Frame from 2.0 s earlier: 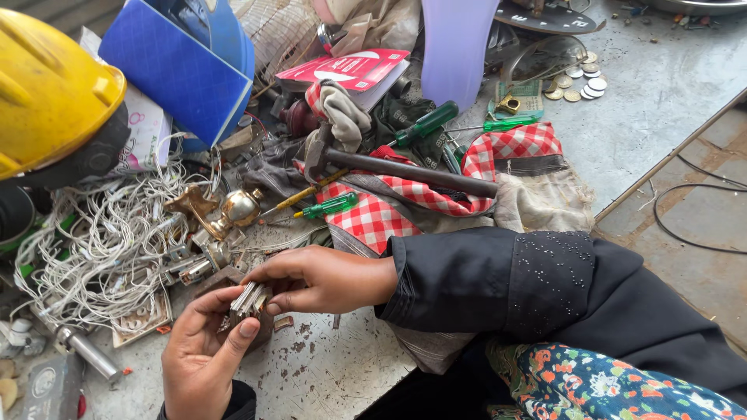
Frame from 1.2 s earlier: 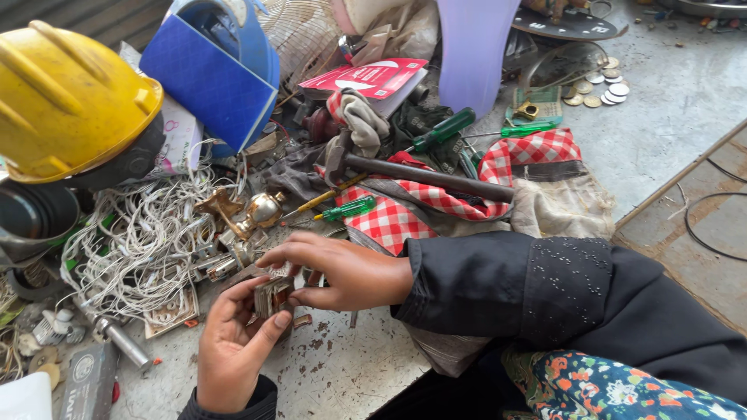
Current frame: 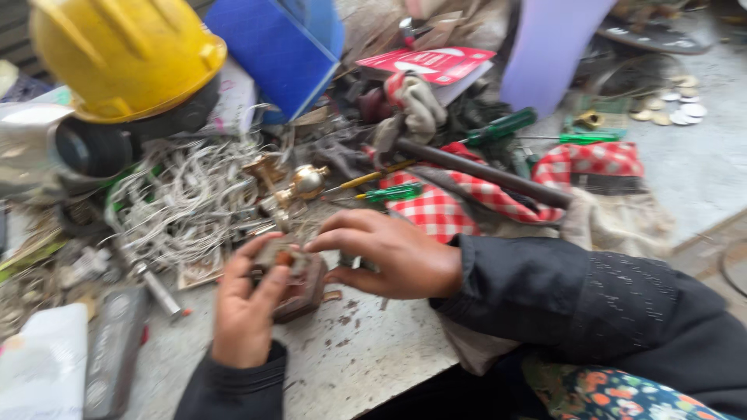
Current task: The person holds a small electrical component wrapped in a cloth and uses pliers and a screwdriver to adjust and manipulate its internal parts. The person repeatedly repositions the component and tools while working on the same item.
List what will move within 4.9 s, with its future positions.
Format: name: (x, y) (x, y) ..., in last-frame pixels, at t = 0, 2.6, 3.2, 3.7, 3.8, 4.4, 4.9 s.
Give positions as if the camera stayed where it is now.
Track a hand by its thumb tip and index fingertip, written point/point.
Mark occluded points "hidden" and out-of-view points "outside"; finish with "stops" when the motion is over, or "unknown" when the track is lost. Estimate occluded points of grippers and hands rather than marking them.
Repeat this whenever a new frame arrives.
small transformer with copper coil: (280, 259) hidden (208, 225) (200, 217) (209, 221) (228, 240) (285, 286)
metal long-nose pliers: hidden outside outside (277, 220) (261, 160) (341, 102) (287, 258)
right hand: (332, 284)/(310, 248) outside outside (326, 262)/(284, 256) (303, 193)/(266, 190) (331, 160)/(329, 128) (307, 325)/(262, 241)

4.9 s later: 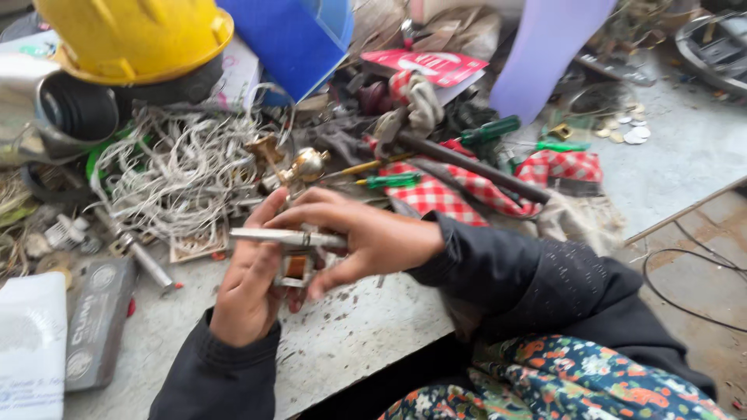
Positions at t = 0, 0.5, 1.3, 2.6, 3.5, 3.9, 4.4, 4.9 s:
small transformer with copper coil: (295, 267) (411, 199) (427, 162) (293, 246) (246, 234) (231, 238) (236, 234) (243, 237)
metal long-nose pliers: (301, 239) (430, 171) (441, 145) (288, 337) (315, 234) (316, 244) (300, 250) (311, 252)
red checkered, gray and cream cloth: (496, 210) (496, 210) (287, 232) (347, 235) (337, 283) (323, 279) (324, 283) (318, 285)
left hand: (263, 242)/(281, 199) (380, 275)/(356, 207) (135, 212)/(163, 187) (255, 212)/(294, 196) (179, 214)/(262, 201) (158, 215)/(238, 187) (161, 215)/(241, 193) (169, 207)/(244, 191)
right hand: (319, 303)/(276, 221) (411, 231)/(412, 179) (424, 175)/(434, 147) (324, 320)/(299, 312) (321, 261)/(293, 243) (318, 269)/(291, 241) (319, 273)/(301, 243) (331, 275)/(315, 245)

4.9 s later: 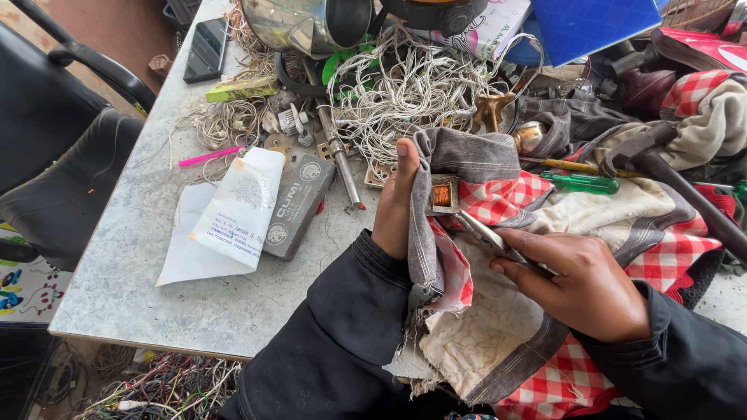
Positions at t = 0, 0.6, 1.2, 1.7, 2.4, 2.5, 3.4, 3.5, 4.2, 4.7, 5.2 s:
small transformer with copper coil: (441, 195) (463, 209) (457, 217) (452, 224) hidden hidden (431, 212) (430, 211) (434, 219) (445, 224) (457, 227)
metal long-nose pliers: (493, 239) (502, 247) (508, 264) (612, 268) (513, 234) (506, 226) (512, 263) (511, 261) (511, 256) (516, 250) (529, 242)
red checkered, gray and cream cloth: (514, 286) (526, 294) (534, 311) (539, 283) (541, 308) (536, 305) (523, 301) (525, 303) (526, 303) (524, 301) (531, 300)
left hand: (398, 139)/(458, 149) (437, 181)/(448, 195) (494, 210)/(491, 208) (442, 167)/(469, 177) (490, 208)/(491, 197) (478, 199)/(481, 195) (399, 140)/(477, 168) (392, 141)/(477, 169) (388, 138)/(470, 163) (422, 155)/(449, 185) (437, 173)/(441, 200)
right hand: (503, 272)/(500, 234) (511, 280)/(502, 243) (498, 287)/(490, 264) (561, 269)/(573, 252) (515, 276)/(517, 221) (517, 271)/(519, 233) (537, 291)/(513, 268) (536, 287)/(511, 271) (524, 279)/(506, 262) (521, 288)/(538, 274) (518, 276)/(556, 251)

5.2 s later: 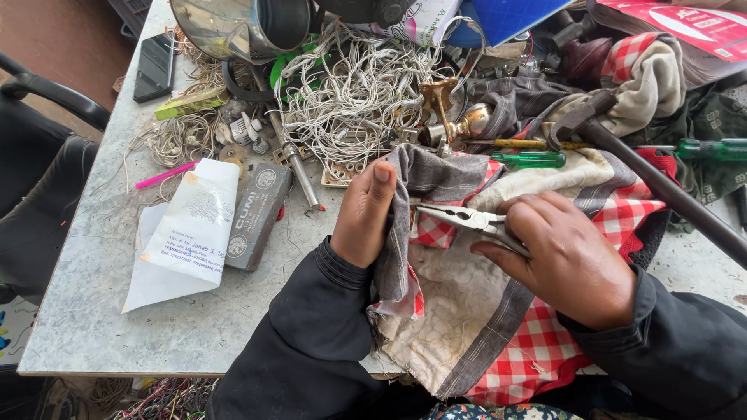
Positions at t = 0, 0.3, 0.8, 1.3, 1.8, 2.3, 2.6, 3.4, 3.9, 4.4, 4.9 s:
small transformer with copper coil: (413, 217) (414, 220) (414, 225) (411, 232) (424, 227) (416, 226) (416, 228) (417, 232) (387, 212) (399, 219) (404, 218)
metal long-nose pliers: (484, 223) (482, 231) (482, 243) (478, 254) (489, 239) (481, 230) (477, 243) (479, 242) (465, 267) (458, 268) (466, 259)
red checkered, gray and cream cloth: (490, 280) (490, 282) (488, 288) (489, 285) (492, 280) (491, 285) (498, 293) (489, 294) stops
left hand: (383, 165)/(398, 191) (399, 172)/(407, 200) (399, 172)/(430, 171) (403, 166)/(448, 198) (406, 168)/(436, 186) (402, 162)/(417, 189) (433, 188)/(440, 199) (395, 158)/(435, 180) (360, 142)/(415, 154) (370, 149)/(421, 158) (370, 149)/(419, 156)
right hand: (478, 258)/(510, 229) (484, 256)/(496, 228) (482, 270)/(483, 273) (495, 278)/(505, 291) (494, 267)/(494, 254) (491, 264)/(495, 220) (494, 266)/(498, 242) (483, 271)/(482, 230) (473, 298)/(464, 263) (479, 292)/(454, 258) (486, 285)/(465, 244)

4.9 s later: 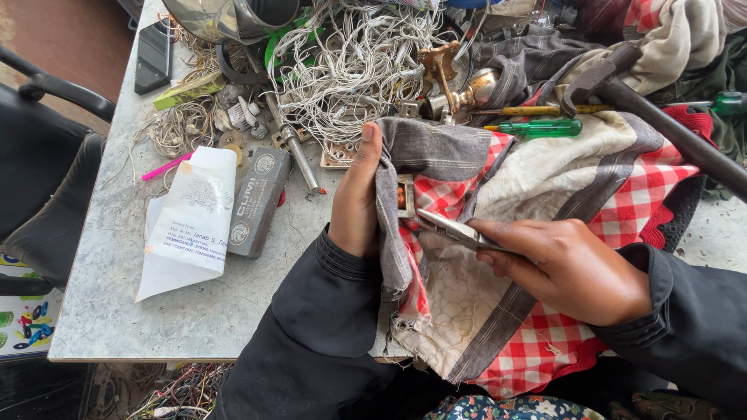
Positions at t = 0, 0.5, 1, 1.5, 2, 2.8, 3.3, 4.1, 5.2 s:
small transformer with copper coil: (404, 196) (409, 191) (409, 198) (424, 234) (414, 239) (392, 185) (408, 208) (407, 214) (402, 204)
metal long-nose pliers: (473, 237) (475, 221) (468, 228) (479, 260) (483, 274) (483, 255) (514, 217) (479, 234) (482, 231)
red checkered, gray and cream cloth: (490, 274) (504, 266) (507, 273) (507, 287) (507, 249) (500, 248) (499, 264) stops
left hand: (364, 125)/(418, 130) (349, 153)/(406, 141) (361, 158)/(404, 153) (384, 163)/(435, 187) (398, 154)/(455, 200) (353, 132)/(422, 135) (374, 133)/(441, 134) (386, 144)/(449, 165) (330, 164)/(387, 147)
right hand: (494, 263)/(471, 221) (492, 248)/(477, 206) (483, 253)/(457, 211) (477, 284)/(480, 281) (493, 292)/(505, 326) (504, 288)/(476, 270) (521, 253)/(491, 215) (512, 260)/(481, 215) (502, 256)/(483, 217)

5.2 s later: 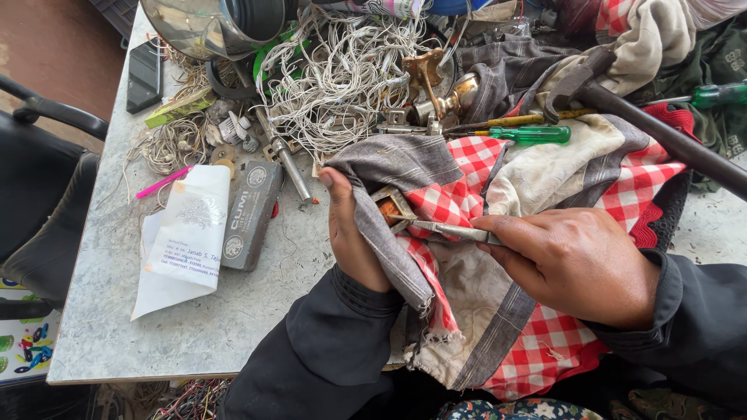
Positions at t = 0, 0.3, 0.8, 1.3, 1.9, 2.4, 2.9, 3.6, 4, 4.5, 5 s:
small transformer with copper coil: (392, 210) (393, 210) (399, 208) (443, 238) (492, 271) (482, 262) (471, 252) (467, 216) (489, 206) (457, 185) (421, 189)
metal long-nose pliers: (474, 233) (474, 229) (476, 220) (479, 212) (505, 162) (512, 157) (512, 157) (512, 157) (510, 157) stops
red checkered, gray and cream cloth: (496, 268) (497, 268) (503, 269) (509, 268) (427, 237) (427, 227) (478, 240) (490, 256) (504, 264) (499, 267) (497, 260)
left hand: (319, 174)/(376, 154) (317, 176)/(381, 158) (321, 190)/(386, 159) (352, 211)/(390, 187) (296, 171)/(312, 165) (297, 162)/(323, 179) (356, 173)/(417, 161) (405, 211)/(429, 203) (453, 230)/(455, 180) (426, 176)/(450, 155) (394, 168)/(441, 178)
right hand: (495, 257)/(474, 219) (492, 253)/(477, 217) (492, 247)/(485, 215) (492, 237)/(488, 212) (510, 196)/(511, 132) (486, 313)/(457, 274) (480, 279)/(466, 240) (500, 218)/(505, 202) (506, 207)/(508, 201) (496, 232)/(480, 180) (509, 202)/(493, 169)

